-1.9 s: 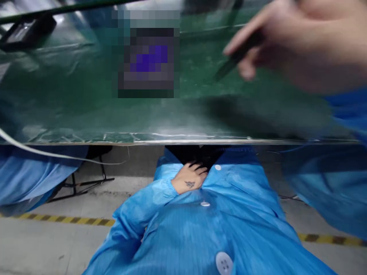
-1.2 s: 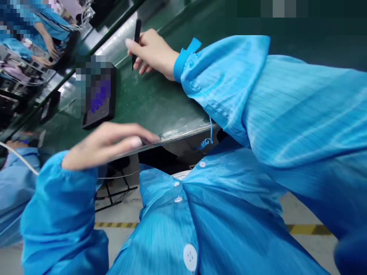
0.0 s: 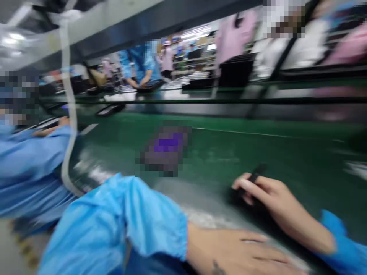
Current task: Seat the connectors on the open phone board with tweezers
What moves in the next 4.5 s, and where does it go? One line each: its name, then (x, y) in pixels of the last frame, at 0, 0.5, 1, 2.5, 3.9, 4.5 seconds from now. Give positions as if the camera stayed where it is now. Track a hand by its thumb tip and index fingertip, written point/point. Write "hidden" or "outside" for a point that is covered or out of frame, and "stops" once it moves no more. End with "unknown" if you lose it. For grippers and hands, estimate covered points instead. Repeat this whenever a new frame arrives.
black tweezers: (250, 182) (259, 205) (318, 210) (259, 148) (245, 165) (246, 166)
open phone with exposed circuit board: (358, 170) (358, 170) (358, 170) (243, 198) (260, 210) (260, 208)
left hand: outside/(270, 264) outside outside (218, 178)/(218, 162) stops
right hand: (238, 181)/(237, 192) (253, 196)/(246, 208) (303, 201)/(291, 190) (244, 142)/(237, 146) (227, 164)/(226, 162) (228, 165)/(225, 163)

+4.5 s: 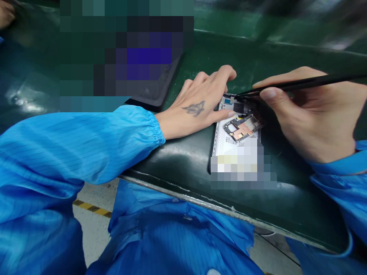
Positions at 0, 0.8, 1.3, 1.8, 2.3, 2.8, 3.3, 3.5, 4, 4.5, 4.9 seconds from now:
black tweezers: (301, 84) (301, 85) (301, 86) (298, 88) (305, 85) (301, 88) (310, 79) (307, 84) (299, 62) (288, 49) (294, 56)
left hand: (233, 114)/(235, 87) (234, 113)/(235, 88) (230, 114)/(236, 89) (229, 113)/(234, 89) (225, 113)/(234, 90) (228, 112)/(236, 91) (227, 112)/(235, 91) (227, 112)/(235, 91) (232, 113)/(235, 90) (228, 112)/(235, 90) (230, 110)/(238, 90)
right hand: (260, 87)/(254, 85) (260, 87)/(253, 85) (257, 89)/(249, 86) (254, 91)/(246, 89) (258, 89)/(249, 86) (256, 91)/(247, 92) (269, 82)/(256, 83) (261, 86)/(250, 87) (264, 67)/(254, 77) (255, 59)/(245, 80) (262, 67)/(248, 84)

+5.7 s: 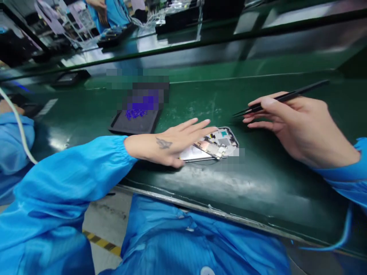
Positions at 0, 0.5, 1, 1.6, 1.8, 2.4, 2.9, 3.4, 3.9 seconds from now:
black tweezers: (282, 99) (319, 121) (320, 135) (316, 136) (309, 137) (327, 112) (246, 100) (240, 118) (240, 121)
open phone with exposed circuit board: (206, 145) (211, 141) (200, 138) (201, 139) (201, 139) (202, 140) (196, 154) (200, 159) (201, 160)
left hand: (189, 164)/(217, 132) (203, 160)/(223, 117) (191, 157)/(205, 115) (192, 158)/(205, 118) (193, 158)/(205, 118) (206, 156)/(208, 115) (190, 130)/(198, 123) (189, 140)/(194, 134) (188, 141)/(196, 140)
right hand: (256, 101)/(250, 105) (284, 118)/(271, 123) (293, 135)/(277, 136) (287, 136)/(273, 137) (285, 136)/(268, 137) (292, 109)/(277, 121) (222, 105)/(221, 109) (217, 122)/(213, 123) (218, 125)/(213, 126)

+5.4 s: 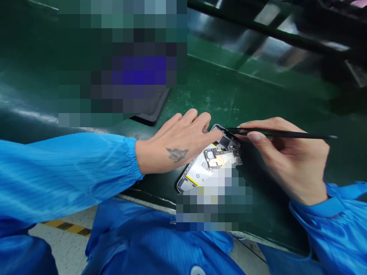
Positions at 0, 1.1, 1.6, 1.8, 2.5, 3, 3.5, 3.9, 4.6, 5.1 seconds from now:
black tweezers: (281, 134) (286, 130) (296, 125) (290, 127) (291, 126) (279, 132) (315, 94) (178, 54) (289, 127) (300, 129)
left hand: (200, 137)/(203, 139) (199, 137)/(202, 140) (200, 138)/(203, 139) (200, 138)/(207, 139) (200, 134)/(213, 133) (199, 131)/(212, 133) (203, 134)/(208, 135) (207, 134)/(212, 133) (204, 138)/(209, 135) (207, 197)/(254, 163)
right hand: (245, 130)/(239, 127) (251, 127)/(243, 126) (256, 125)/(247, 127) (256, 125)/(247, 125) (256, 125)/(245, 127) (246, 130)/(237, 126) (281, 88)/(265, 95) (157, 56)/(163, 71) (265, 122)/(254, 118) (278, 123)/(259, 124)

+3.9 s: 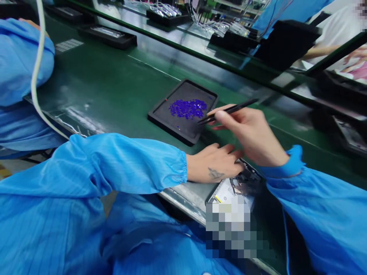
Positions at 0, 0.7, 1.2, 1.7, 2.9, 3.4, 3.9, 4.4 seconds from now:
black tweezers: (228, 112) (306, 178) (315, 182) (332, 204) outside outside (340, 216) (346, 213)
open phone with exposed circuit board: (234, 197) (233, 195) (240, 194) (231, 175) (253, 188) (251, 187) (243, 185) (260, 195)
left hand: (233, 166)/(235, 167) (230, 169)/(233, 167) (230, 222)/(275, 200) (222, 189)/(249, 159) (233, 207)/(276, 172) (232, 205)/(272, 171) (227, 198)/(266, 169) (238, 200)/(295, 182)
right hand: (215, 110)/(211, 116) (285, 169)/(275, 163) (296, 172)/(279, 169) (322, 194)/(292, 187) outside/(340, 214) outside/(336, 213) (335, 204)/(308, 195) (352, 201)/(313, 194)

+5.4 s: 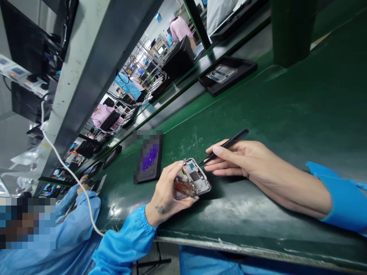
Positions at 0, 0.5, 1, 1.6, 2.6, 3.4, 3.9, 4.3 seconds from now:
black tweezers: (225, 147) (225, 144) (234, 122) (202, 140) (200, 160) (204, 165) (206, 156) (210, 158)
open phone with exposed circuit board: (189, 181) (192, 176) (182, 174) (191, 195) (200, 204) (201, 202) (196, 200) (196, 200)
left hand: (195, 194)/(183, 164) (199, 191)/(187, 158) (193, 184)/(182, 156) (180, 173)/(185, 166) (185, 180)/(191, 177) (185, 180)/(191, 177) (193, 190)/(201, 180) (191, 193)/(201, 185)
right hand: (206, 146)/(206, 154) (209, 143)/(209, 150) (220, 121)/(219, 130) (190, 145)/(197, 147) (195, 165)/(191, 165) (196, 167)/(192, 167) (191, 160)/(204, 167) (198, 165)/(203, 170)

